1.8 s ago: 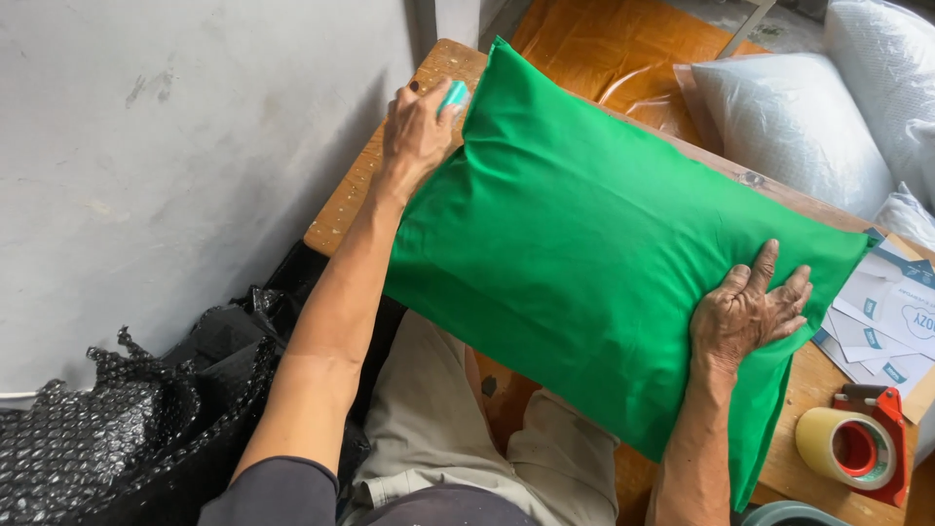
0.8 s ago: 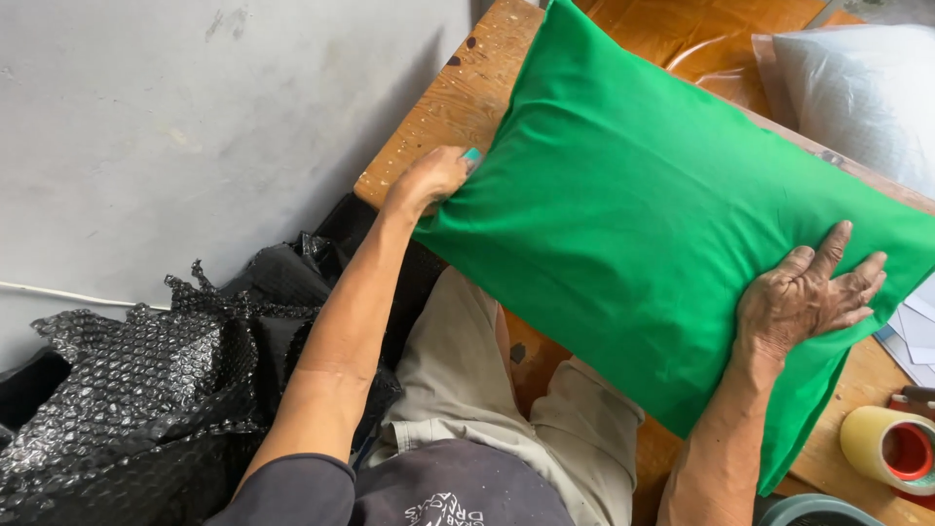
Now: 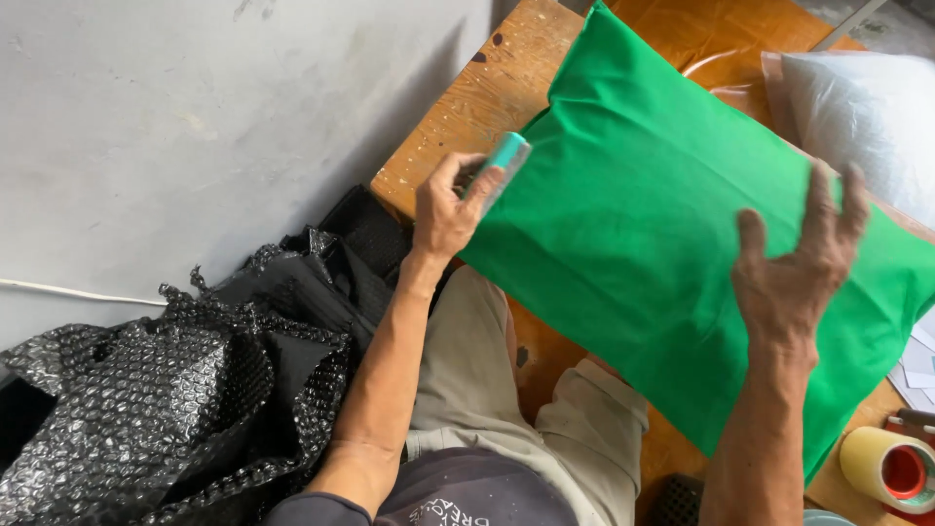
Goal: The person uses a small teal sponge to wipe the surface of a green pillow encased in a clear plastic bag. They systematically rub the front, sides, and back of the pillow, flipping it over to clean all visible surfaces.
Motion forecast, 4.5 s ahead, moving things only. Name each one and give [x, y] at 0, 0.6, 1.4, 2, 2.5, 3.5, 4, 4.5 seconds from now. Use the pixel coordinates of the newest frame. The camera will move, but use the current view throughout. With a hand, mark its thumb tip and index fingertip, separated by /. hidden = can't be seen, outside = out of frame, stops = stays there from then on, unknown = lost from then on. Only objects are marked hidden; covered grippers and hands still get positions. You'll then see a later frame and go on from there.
teal sponge block: [498, 168] [530, 179] [429, 247] [424, 320] [469, 152] [593, 55] [584, 57] [547, 24]
left hand: [498, 175]/[488, 165] [484, 173]/[477, 166] [503, 155]/[500, 159] [492, 158]/[487, 161] [460, 190]/[465, 210] [483, 154]/[477, 159] [528, 120]/[530, 128] [520, 128]/[535, 115]
right hand: [740, 221]/[811, 173] [537, 205]/[530, 169] [433, 269]/[431, 239] [430, 335]/[419, 306] [489, 180]/[477, 147] [601, 75]/[599, 36] [590, 80]/[581, 45] [563, 47]/[536, 35]

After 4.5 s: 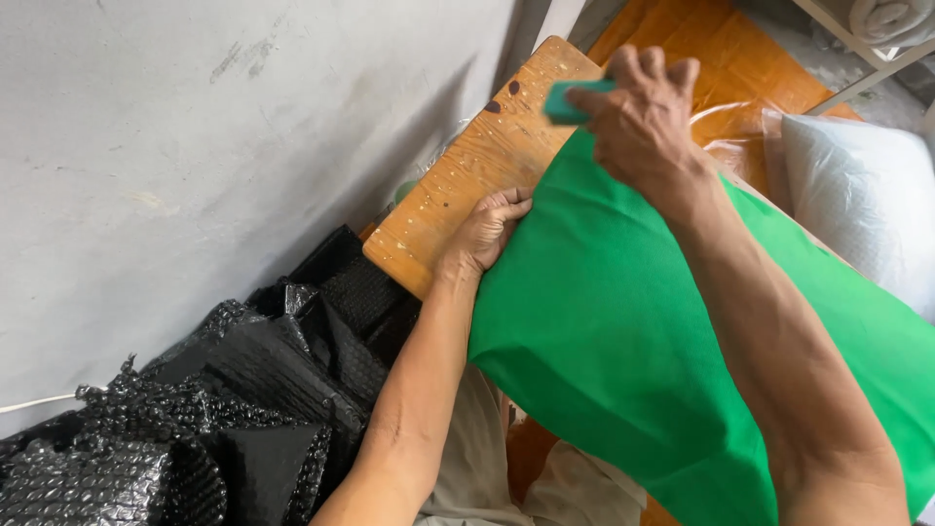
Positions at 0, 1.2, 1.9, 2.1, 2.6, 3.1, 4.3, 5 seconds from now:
pillow in green and clear carry bag: [694, 343] [686, 339] [703, 359] [703, 359] [662, 328] [685, 343] [765, 373] [775, 374]
teal sponge block: [579, 102] hidden [856, 260] outside outside [909, 523] outside [918, 496]
left hand: [534, 205]/[550, 191] [530, 203]/[543, 192] [771, 368]/[770, 279] [774, 367]/[764, 284] outside outside outside outside
right hand: [594, 130]/[564, 112] [879, 289]/[906, 288] [856, 288]/[884, 258] outside outside [896, 525]/outside outside [919, 511]/[918, 488]

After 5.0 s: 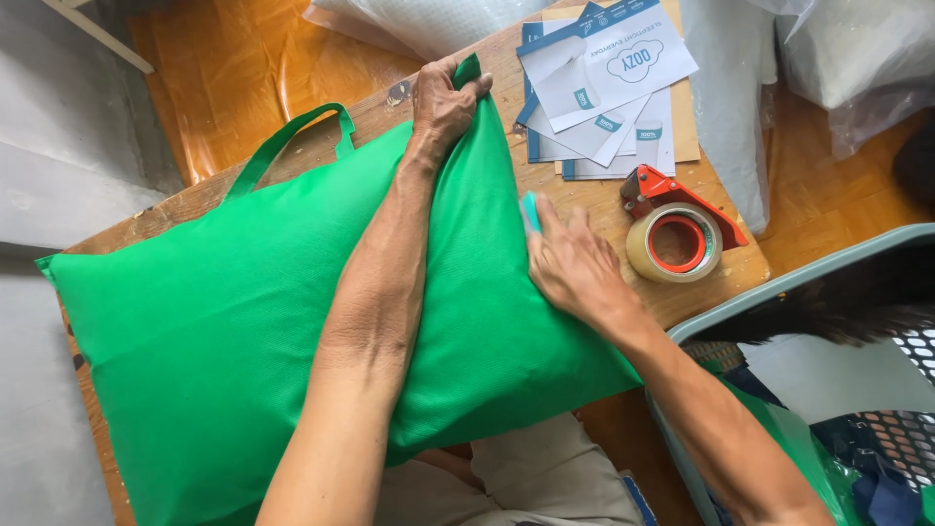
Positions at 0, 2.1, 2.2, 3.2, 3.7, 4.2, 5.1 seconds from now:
pillow in green and clear carry bag: [321, 314] [343, 323] [343, 323] [343, 342] [350, 298] [295, 311] [311, 348]
teal sponge block: [532, 216] [618, 335] [594, 322] [603, 387] [607, 424] [498, 278] hidden
right hand: [532, 234]/[536, 202] [617, 346]/[645, 277] [596, 318]/[627, 256] [365, 520]/[327, 490] [605, 365]/[615, 323] [507, 180]/[508, 162] [507, 303]/[510, 258]

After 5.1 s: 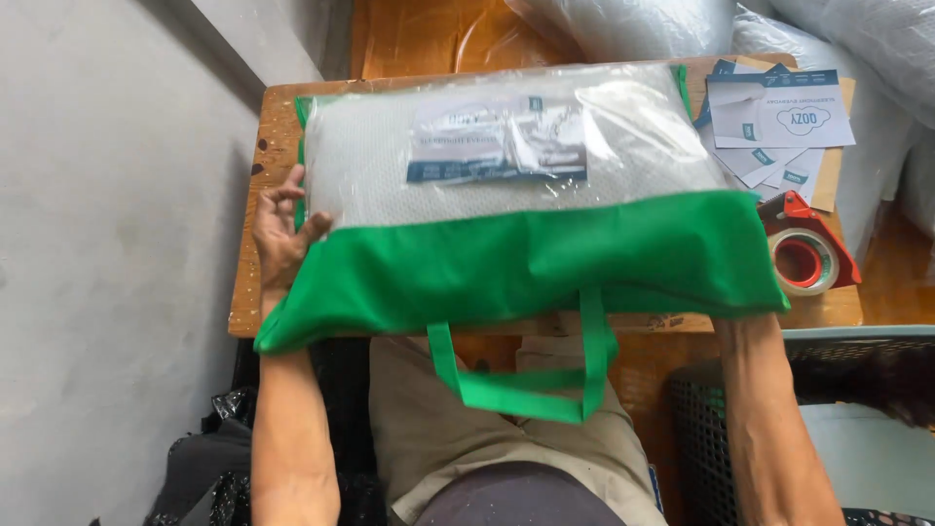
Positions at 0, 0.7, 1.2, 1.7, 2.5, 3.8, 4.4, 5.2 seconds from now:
pillow in green and clear carry bag: [511, 197] [492, 200] stops
teal sponge block: hidden [675, 155] [640, 196] [515, 73] [368, 88] [746, 154] stops
left hand: [330, 216]/[302, 197] [439, 159]/[396, 97] [469, 245]/[411, 174] [465, 257]/[404, 193] [459, 257]/[395, 199] [482, 121]/[442, 65] [511, 112]/[478, 93] [518, 181]/[478, 113]
right hand: [699, 208]/[708, 182] [644, 178]/[666, 135] [604, 214]/[650, 173] [504, 90]/[506, 47] [373, 114]/[360, 84] [609, 17]/[630, 1] [501, 102]/[524, 90] [513, 170]/[539, 115]

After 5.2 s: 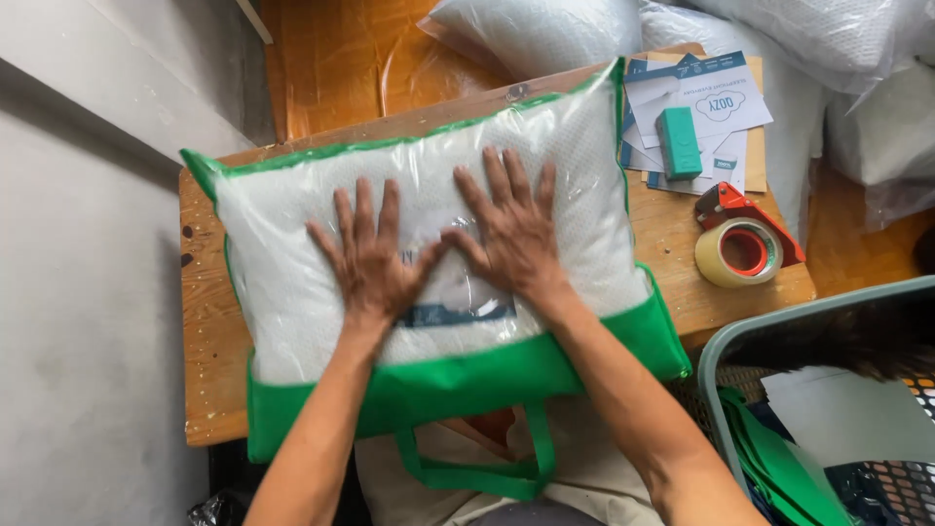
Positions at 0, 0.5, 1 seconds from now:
pillow in green and clear carry bag: [438, 270] [438, 270] [457, 262]
left hand: [448, 245]/[394, 180] [450, 222]/[396, 168] [418, 259]/[352, 209]
right hand: [441, 233]/[457, 170] [459, 216]/[475, 156] [643, 372]/[674, 328]

